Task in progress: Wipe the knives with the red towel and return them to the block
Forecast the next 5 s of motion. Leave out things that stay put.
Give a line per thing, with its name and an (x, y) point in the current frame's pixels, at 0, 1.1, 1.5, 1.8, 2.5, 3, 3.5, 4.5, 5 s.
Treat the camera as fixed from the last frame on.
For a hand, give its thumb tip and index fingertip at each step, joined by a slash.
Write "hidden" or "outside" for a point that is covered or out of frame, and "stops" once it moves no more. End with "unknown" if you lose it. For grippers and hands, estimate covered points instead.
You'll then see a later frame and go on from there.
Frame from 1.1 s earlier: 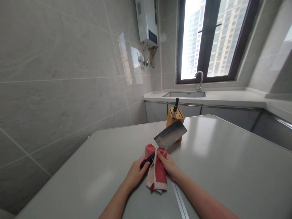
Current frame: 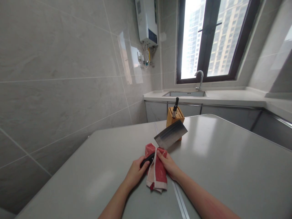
cleaver with black handle: (166, 139) (166, 140) (166, 140) (166, 139) (166, 140) (167, 140) (169, 142) (175, 152) (173, 150)
left hand: (150, 161)/(150, 163) (149, 161)/(150, 164) (149, 161)/(149, 164) (149, 161)/(149, 164) (150, 161)/(150, 164) (150, 162)/(150, 164) (150, 163)/(151, 160) (147, 158)/(147, 168) (149, 159)/(150, 169)
right hand: (158, 150)/(155, 150) (154, 158)/(155, 156) (154, 156)/(154, 155) (158, 151)/(155, 151) (158, 150)/(155, 150) (154, 159)/(154, 157) (157, 152)/(154, 154) (156, 156)/(156, 153) (158, 154)/(157, 154)

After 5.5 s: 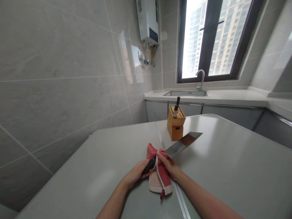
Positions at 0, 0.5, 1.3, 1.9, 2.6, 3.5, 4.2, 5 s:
left hand: (150, 158)/(153, 169) (152, 163)/(156, 170) (158, 169)/(157, 168) (158, 170)/(156, 167) (157, 167)/(151, 166) (153, 163)/(153, 168) (151, 159)/(152, 169) (152, 161)/(154, 169)

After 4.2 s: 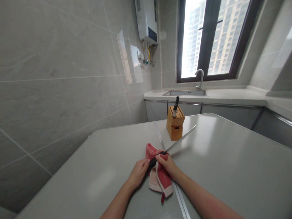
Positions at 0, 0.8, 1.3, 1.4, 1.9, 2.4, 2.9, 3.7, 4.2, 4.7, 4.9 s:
left hand: (150, 159)/(152, 169) (151, 161)/(153, 169) (151, 160)/(150, 168) (151, 160)/(151, 168) (151, 161)/(150, 169) (152, 162)/(151, 168) (152, 162)/(151, 168) (152, 161)/(155, 166) (151, 160)/(157, 161) (149, 160)/(152, 169) (148, 158)/(150, 170)
right hand: (156, 156)/(155, 155) (156, 155)/(155, 157) (155, 155)/(154, 157) (156, 155)/(155, 157) (156, 155)/(156, 157) (156, 155)/(156, 155) (156, 155)/(156, 156) (155, 156)/(156, 157) (155, 155)/(153, 157) (155, 157)/(153, 158) (153, 160)/(152, 160)

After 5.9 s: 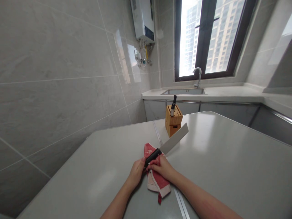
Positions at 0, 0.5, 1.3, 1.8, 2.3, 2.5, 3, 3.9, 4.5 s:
cleaver with black handle: (167, 145) (167, 143) (163, 141) (163, 142) (165, 142) (167, 146) (171, 145) (220, 90) (189, 91)
left hand: (144, 157)/(149, 169) (144, 156)/(150, 166) (142, 155)/(145, 165) (142, 155)/(146, 165) (143, 156)/(147, 163) (144, 157)/(148, 164) (140, 157)/(144, 164) (141, 154)/(141, 163) (141, 154)/(142, 163)
right hand: (147, 167)/(148, 167) (148, 163)/(148, 163) (154, 153)/(150, 156) (154, 157)/(151, 161) (151, 159)/(146, 155) (150, 163)/(145, 158) (151, 162)/(145, 156) (240, 58)/(245, 60) (210, 64)/(202, 83)

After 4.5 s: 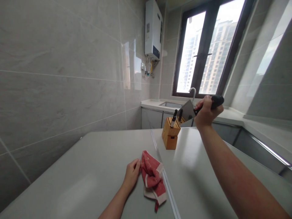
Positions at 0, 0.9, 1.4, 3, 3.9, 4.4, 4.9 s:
cleaver with black handle: (194, 110) (187, 113) (181, 121) stops
red towel with pale border: (153, 176) (153, 176) (153, 176) (153, 176) (149, 175) (148, 161) (162, 185)
left hand: (141, 160)/(140, 169) (141, 160)/(140, 169) (142, 160)/(140, 169) (142, 161)/(141, 169) (139, 158)/(141, 164) (134, 156)/(136, 149) (137, 152)/(137, 144)
right hand: (210, 94)/(202, 105) (195, 100)/(192, 107) (180, 110)/(180, 114) (169, 133)/(180, 126) (150, 159)/(153, 161) (152, 139)/(154, 142) (166, 140)/(170, 144)

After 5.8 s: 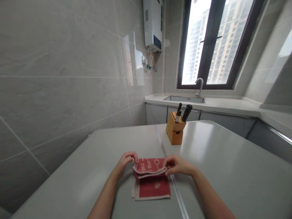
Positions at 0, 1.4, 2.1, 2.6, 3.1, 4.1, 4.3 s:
red towel with pale border: (151, 177) (156, 166) (162, 165) (165, 164) (165, 160) (167, 155) (167, 155)
left hand: (134, 159)/(136, 163) (144, 157)/(144, 151) (152, 170)/(154, 166) (159, 180)/(160, 166) (159, 179)/(159, 160) (147, 161)/(151, 161) (148, 161)/(151, 160)
right hand: (166, 176)/(164, 170) (168, 155)/(168, 154) (175, 138)/(187, 130) (172, 132)/(184, 125) (174, 132)/(187, 127) (164, 155)/(161, 155) (164, 154)/(161, 156)

